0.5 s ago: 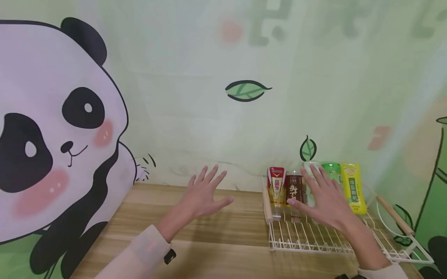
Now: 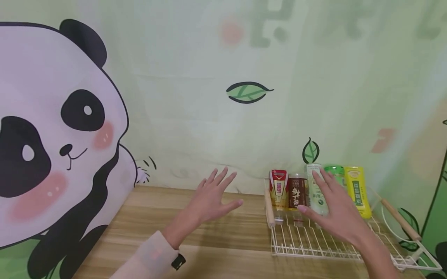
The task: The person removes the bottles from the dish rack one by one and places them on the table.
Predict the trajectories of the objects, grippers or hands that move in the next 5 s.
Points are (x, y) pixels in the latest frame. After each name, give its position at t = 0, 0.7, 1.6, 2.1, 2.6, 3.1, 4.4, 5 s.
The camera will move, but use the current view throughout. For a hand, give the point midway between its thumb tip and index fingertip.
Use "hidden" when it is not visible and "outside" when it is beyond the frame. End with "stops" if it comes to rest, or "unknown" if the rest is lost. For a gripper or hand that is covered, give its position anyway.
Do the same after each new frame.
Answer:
left hand: (235, 183) (246, 178) (264, 198) stops
right hand: (297, 184) (295, 183) (281, 182) (274, 180) (273, 182) (274, 185) stops

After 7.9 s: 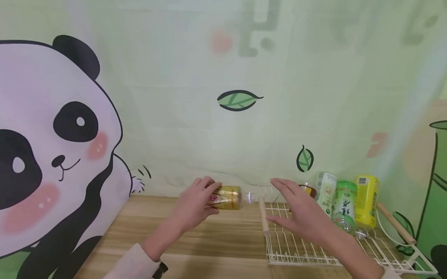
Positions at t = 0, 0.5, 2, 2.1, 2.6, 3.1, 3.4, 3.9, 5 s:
red and gold labeled bottle: (223, 198) (174, 188) (132, 201) stops
dark brown labeled bottle: (307, 192) (307, 192) (293, 199) (291, 199) (292, 199) (292, 199) (292, 199) (290, 199) (262, 206)
left hand: (219, 194) (174, 186) (135, 200) (135, 200) (134, 199) (135, 202) (133, 203) (142, 201) (254, 197)
right hand: (262, 193) (291, 180) (290, 193) (289, 193) (289, 195) (289, 195) (289, 195) (287, 196) (261, 200)

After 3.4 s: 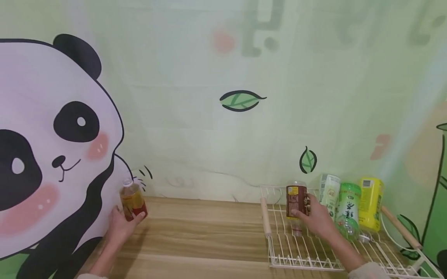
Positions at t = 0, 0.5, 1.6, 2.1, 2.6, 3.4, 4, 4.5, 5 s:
dark brown labeled bottle: (296, 202) (294, 202) (266, 209) (259, 212) (255, 216) (199, 195) (165, 197) (161, 203) (161, 205)
white and pale green bottle: (329, 197) (329, 197) (329, 197) (329, 197) (329, 197) (329, 197) (329, 197) (329, 197) (326, 205)
left hand: (134, 203) (143, 202) (256, 199) (248, 203) (247, 207) (197, 189) (166, 192) (162, 199) (162, 201)
right hand: (291, 197) (289, 198) (264, 202) (257, 205) (251, 207) (287, 192) (318, 185) (319, 194) (315, 194)

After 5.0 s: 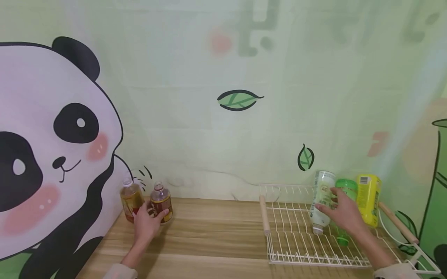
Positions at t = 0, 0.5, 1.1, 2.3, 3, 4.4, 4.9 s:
white and pale green bottle: (323, 201) (320, 200) (314, 199) (313, 200) (299, 187) (263, 207) (267, 209)
left hand: (162, 200) (162, 200) (158, 200) (156, 207) (193, 210) (257, 205) (258, 205)
right hand: (313, 192) (311, 194) (307, 196) (306, 196) (295, 187) (262, 206) (263, 206)

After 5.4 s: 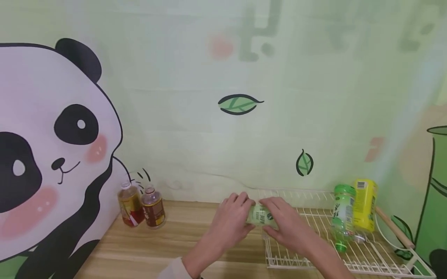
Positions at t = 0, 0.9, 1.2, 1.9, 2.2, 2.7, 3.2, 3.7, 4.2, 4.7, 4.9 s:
white and pale green bottle: (261, 215) (196, 190) (183, 197) (175, 204) stops
green tea bottle: (343, 214) (343, 214) (343, 214) (342, 213) (339, 213) (335, 212) (336, 212) (334, 208) (316, 197) (284, 199) (283, 205)
left hand: (250, 210) (195, 188) (183, 193) (177, 200) (174, 201) (171, 202) (171, 202) (167, 196) (209, 194) (255, 197) (260, 198)
right hand: (255, 209) (295, 198) (310, 195) (334, 201) (332, 203) (326, 206) (325, 208) (323, 206) (308, 197) (278, 197) (270, 201)

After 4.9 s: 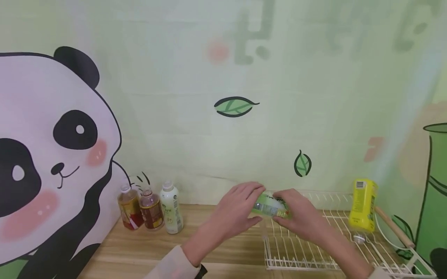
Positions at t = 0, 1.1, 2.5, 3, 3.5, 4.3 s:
green tea bottle: (272, 207) (260, 213) (201, 208) (196, 209) stops
left hand: (257, 199) (251, 207) (200, 205) (195, 206) (193, 206) (191, 211)
right hand: (267, 202) (255, 207) (350, 196) (352, 204) (348, 207) (346, 205)

